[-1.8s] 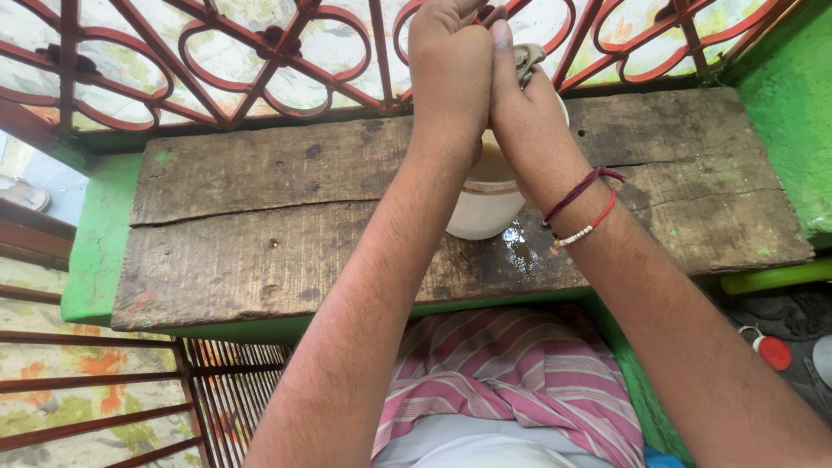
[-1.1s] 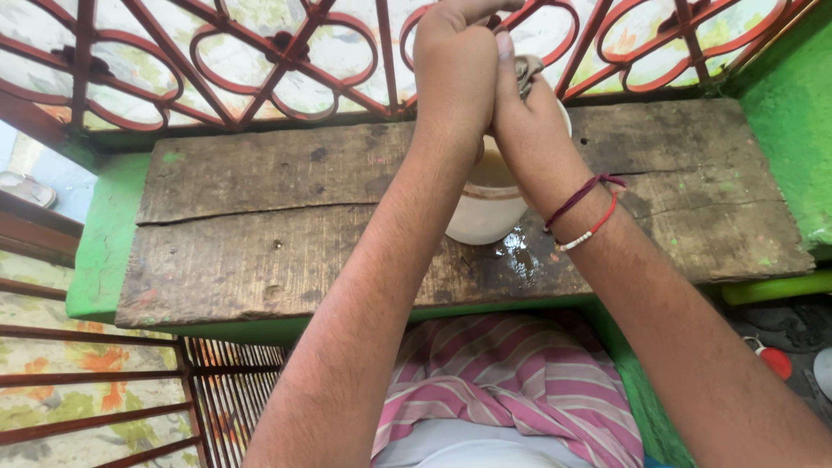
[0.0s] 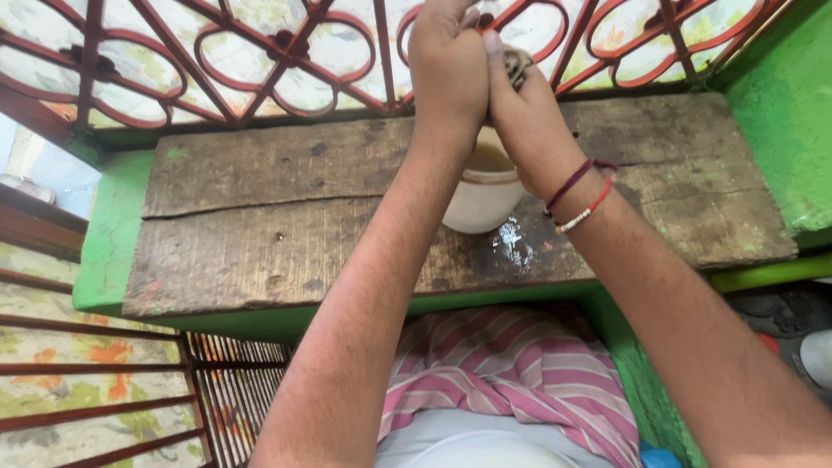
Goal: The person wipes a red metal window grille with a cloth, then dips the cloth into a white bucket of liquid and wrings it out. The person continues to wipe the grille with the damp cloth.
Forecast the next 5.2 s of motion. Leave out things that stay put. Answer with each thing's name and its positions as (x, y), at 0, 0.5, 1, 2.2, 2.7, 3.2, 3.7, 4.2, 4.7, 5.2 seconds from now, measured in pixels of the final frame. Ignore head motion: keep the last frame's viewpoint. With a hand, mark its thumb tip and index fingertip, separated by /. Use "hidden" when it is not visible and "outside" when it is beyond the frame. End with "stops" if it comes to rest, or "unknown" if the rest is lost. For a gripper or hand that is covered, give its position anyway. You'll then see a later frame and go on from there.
white plastic bucket: (490, 164) (490, 164) (490, 164) (502, 156) (503, 157) (511, 154) (409, 170) (321, 182) (315, 178) (315, 178)
grey-brown cloth: (515, 65) (515, 69) (517, 83) (502, 143) (630, 137) (572, 197) (481, 211) (428, 217) (528, 258) (540, 244)
left hand: (468, 42)/(485, 9) (463, 42)/(476, 27) (475, 34)/(476, 28) (479, 209)/(431, 157) (481, 207)/(431, 159) (496, 240)/(452, 188) (436, 259)/(363, 218) (356, 258)/(280, 237) (516, 257)/(515, 246) (523, 259)/(482, 197)
right hand: (495, 43)/(464, 65) (492, 52)/(464, 50) (499, 62)/(490, 51) (491, 120)/(499, 98) (658, 101)/(616, 85) (560, 172)/(554, 163) (465, 193)/(467, 175) (408, 206)/(400, 183) (533, 223)/(482, 216) (552, 203)/(505, 207)

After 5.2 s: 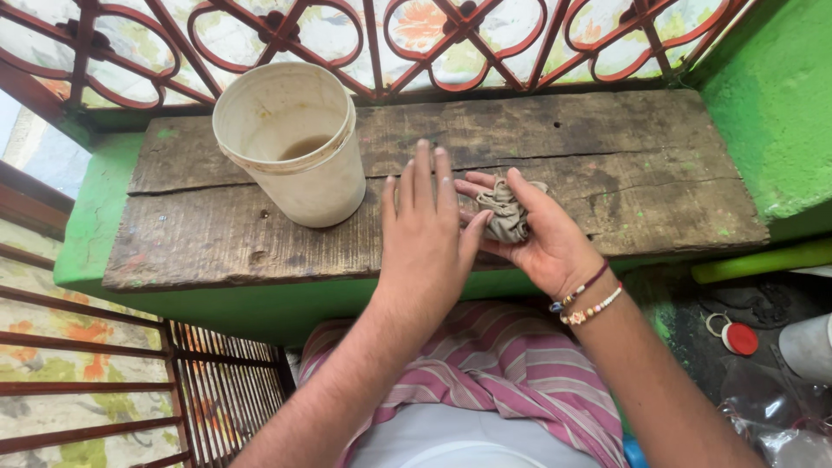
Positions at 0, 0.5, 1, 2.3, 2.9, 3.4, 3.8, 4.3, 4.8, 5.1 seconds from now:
grey-brown cloth: (504, 212) (495, 198) (484, 180) (493, 196) (500, 187) (517, 183) (511, 185) (500, 180) stops
left hand: (485, 220)/(446, 159) (478, 202)/(471, 160) (460, 208)/(459, 164) (485, 208)/(476, 172) (478, 160)/(472, 136) (497, 179)/(479, 177) (497, 193)/(489, 197) (478, 183)/(478, 176) (445, 167)/(439, 148) (416, 156)/(411, 117)
right hand: (515, 171)/(473, 178) (489, 164)/(465, 177) (471, 182)/(460, 187) (473, 222)/(458, 205) (499, 184)/(476, 175) (525, 170)/(492, 152) (515, 174)/(487, 151) (501, 188)/(480, 173) (508, 183)/(481, 179) (505, 184)/(480, 180)

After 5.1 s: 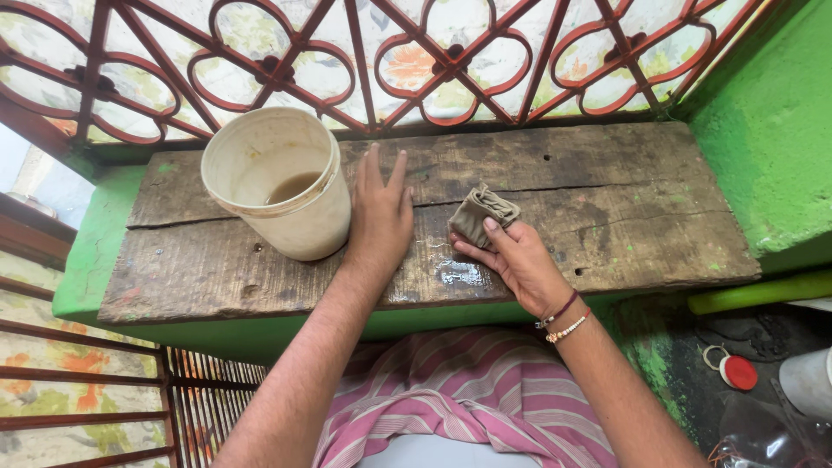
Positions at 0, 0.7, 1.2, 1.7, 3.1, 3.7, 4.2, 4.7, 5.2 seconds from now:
white plastic bucket: (277, 182) (224, 180) stops
grey-brown cloth: (482, 214) (488, 211) (478, 211) (464, 110) (456, 103) (458, 102) (455, 102) (449, 102) (435, 111)
left hand: (404, 192)/(399, 154) (380, 153)/(378, 105) (356, 139)/(353, 84) (351, 146)/(354, 83) (355, 148)/(358, 83) stops
right hand: (491, 219)/(467, 214) (497, 214)/(469, 211) (487, 212)/(464, 217) (466, 118)/(479, 126) (450, 118)/(449, 111) (457, 110)/(454, 107) (456, 110)/(453, 94) (453, 118)/(451, 98) (449, 128)/(445, 96)

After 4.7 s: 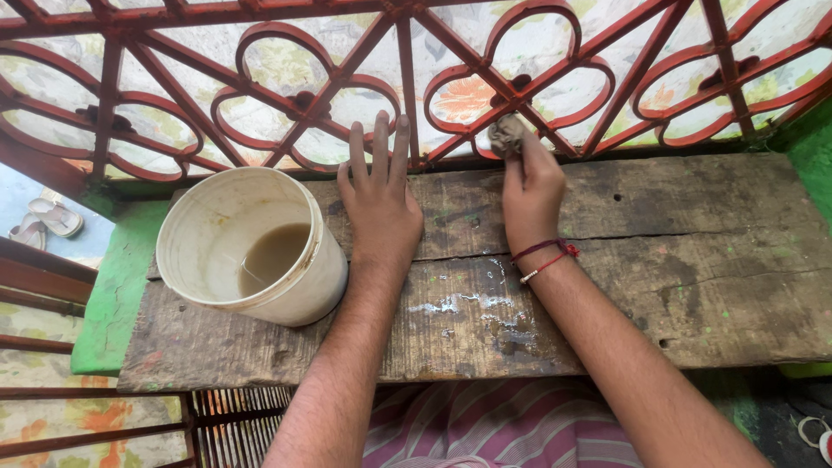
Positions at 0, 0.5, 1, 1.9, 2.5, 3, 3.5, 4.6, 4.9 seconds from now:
grey-brown cloth: (506, 135) (490, 147) (518, 142) (517, 144) (521, 151) (516, 136) (518, 133) (506, 134) (481, 152)
right hand: (509, 155)/(508, 131) (506, 166)/(502, 131) (527, 166)/(523, 131) (520, 161)/(517, 138) (533, 150)/(517, 143) (518, 137)/(509, 131) (519, 141)/(518, 121) (515, 151)/(514, 124) (504, 164)/(497, 125)

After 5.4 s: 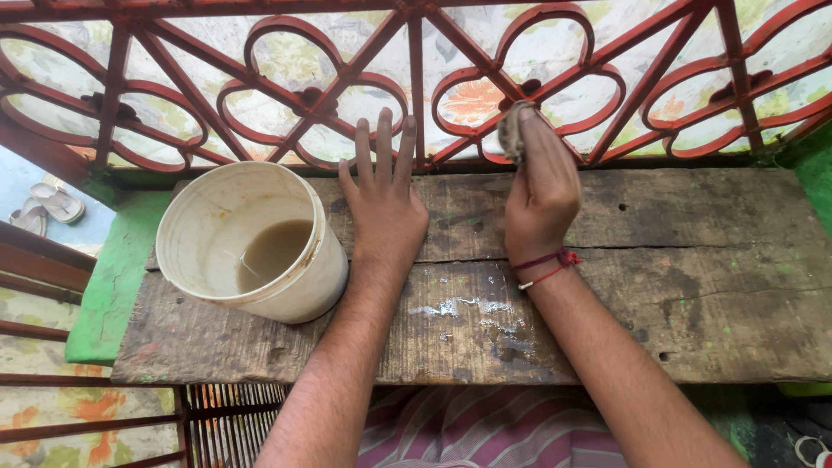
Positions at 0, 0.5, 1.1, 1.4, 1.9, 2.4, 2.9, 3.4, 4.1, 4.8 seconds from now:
grey-brown cloth: (514, 130) (469, 156) (492, 139) (503, 135) (515, 134) (486, 142) (482, 147) (467, 150) (480, 149) (472, 157)
right hand: (520, 156)/(514, 116) (496, 175)/(477, 131) (507, 163)/(491, 118) (509, 160)/(500, 116) (524, 153)/(526, 115) (506, 163)/(498, 120) (506, 166)/(490, 123) (498, 176)/(475, 131) (503, 165)/(487, 126) (501, 175)/(485, 131)

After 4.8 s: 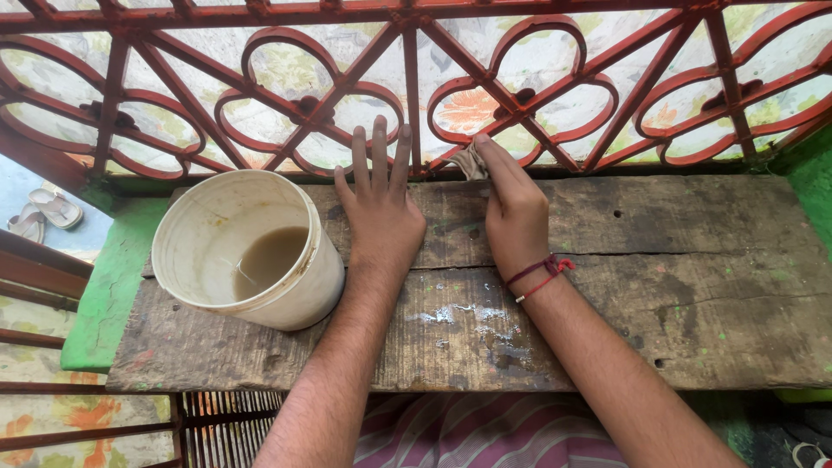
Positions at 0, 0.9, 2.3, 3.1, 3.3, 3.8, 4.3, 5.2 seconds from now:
grey-brown cloth: (469, 161) (533, 148) (461, 167) (492, 177) (502, 194) (505, 199) (467, 201) (447, 149)
left hand: (399, 196)/(405, 127) (398, 197)/(406, 129) (399, 196)/(405, 127) (401, 199)/(407, 132) (422, 206)/(419, 162) (525, 246)/(484, 194) (474, 229)/(445, 198) (447, 189)/(448, 163)
right hand: (498, 179)/(482, 135) (540, 164)/(554, 126) (488, 185)/(462, 141) (506, 189)/(502, 158) (513, 199)/(506, 175) (521, 208)/(500, 196) (521, 216)/(493, 203) (525, 200)/(502, 190)

